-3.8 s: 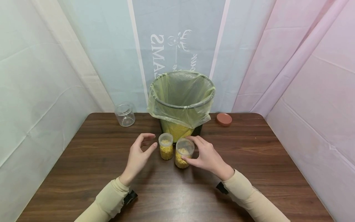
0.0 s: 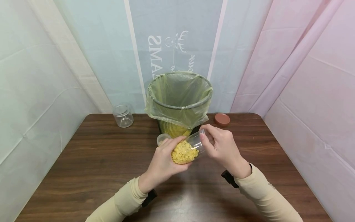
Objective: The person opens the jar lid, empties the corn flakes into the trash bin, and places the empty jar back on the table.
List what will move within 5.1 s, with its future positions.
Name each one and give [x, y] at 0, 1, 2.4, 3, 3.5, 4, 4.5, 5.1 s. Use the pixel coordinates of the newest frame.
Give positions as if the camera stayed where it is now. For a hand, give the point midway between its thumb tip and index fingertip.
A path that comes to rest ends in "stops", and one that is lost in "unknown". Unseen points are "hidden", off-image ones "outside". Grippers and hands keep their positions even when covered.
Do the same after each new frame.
large clear plastic jar of corn flakes: [189, 147] [188, 150] [187, 146] [185, 142] [184, 142] [183, 143] [184, 142] [185, 139]
clear round plastic jar lid: [204, 138] [203, 139] [202, 136] [200, 132] [199, 132] [198, 133] [199, 132] [200, 130]
left hand: [191, 152] [194, 155] [191, 152] [189, 146] [188, 147] [189, 149] [189, 148] [186, 143]
right hand: [204, 134] [205, 135] [204, 126] [200, 125] [198, 127] [199, 130] [201, 128] [201, 122]

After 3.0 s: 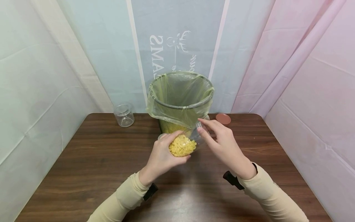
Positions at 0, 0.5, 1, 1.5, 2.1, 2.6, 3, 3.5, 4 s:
left hand: [190, 146] [189, 146] [190, 149] [190, 148] [187, 142] [188, 145] [190, 150] [191, 153] [189, 148]

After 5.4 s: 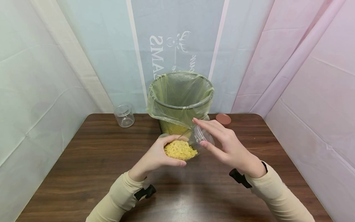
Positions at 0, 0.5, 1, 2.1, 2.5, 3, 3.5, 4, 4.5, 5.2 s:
large clear plastic jar of corn flakes: [184, 145] [185, 147] [187, 147] [181, 140] [175, 137] [167, 135] [160, 134] [154, 135] [149, 135] [143, 134]
clear round plastic jar lid: [201, 135] [202, 135] [204, 133] [221, 129] [223, 128] [225, 128] stops
left hand: [189, 153] [192, 155] [193, 155] [186, 149] [181, 146] [173, 143] [167, 142] [162, 142] [157, 142] [150, 142]
right hand: [201, 132] [202, 131] [202, 129] [219, 128] [221, 127] [222, 127] [223, 126] [225, 127] stops

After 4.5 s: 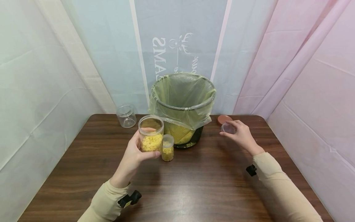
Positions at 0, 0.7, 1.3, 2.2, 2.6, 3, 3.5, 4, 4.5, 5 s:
large clear plastic jar of corn flakes: [151, 135] [145, 134] [141, 134] [143, 134] [143, 134] [142, 133] [143, 133] [142, 133] [139, 129] [142, 121]
left hand: [159, 143] [152, 143] [149, 141] [150, 142] [150, 142] [150, 141] [150, 141] [149, 140] [147, 136] [150, 128]
right hand: [228, 128] [228, 128] [227, 129] [227, 131] [226, 131] [227, 131] [227, 131] [227, 131] [227, 127] [226, 119]

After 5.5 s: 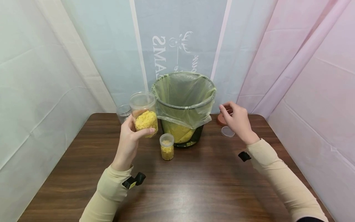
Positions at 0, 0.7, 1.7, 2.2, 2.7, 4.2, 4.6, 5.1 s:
large clear plastic jar of corn flakes: [145, 113] [146, 107] [148, 107] [148, 102] [148, 94] [150, 84] [154, 84] [156, 84]
left hand: [152, 119] [153, 112] [153, 111] [150, 109] [149, 101] [147, 85] [150, 84] [150, 82]
right hand: [224, 107] [218, 93] stops

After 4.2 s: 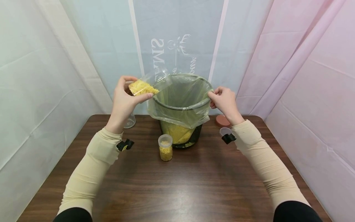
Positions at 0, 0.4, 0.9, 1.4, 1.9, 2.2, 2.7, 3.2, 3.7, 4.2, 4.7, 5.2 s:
large clear plastic jar of corn flakes: [149, 85] [152, 86] [154, 85] [154, 86] [155, 86] [155, 87] [156, 87] stops
left hand: [146, 86] [149, 86] [148, 83] [148, 83] [149, 83] [150, 84] [151, 84] [152, 85] [152, 84] [152, 84] [151, 84] [152, 81]

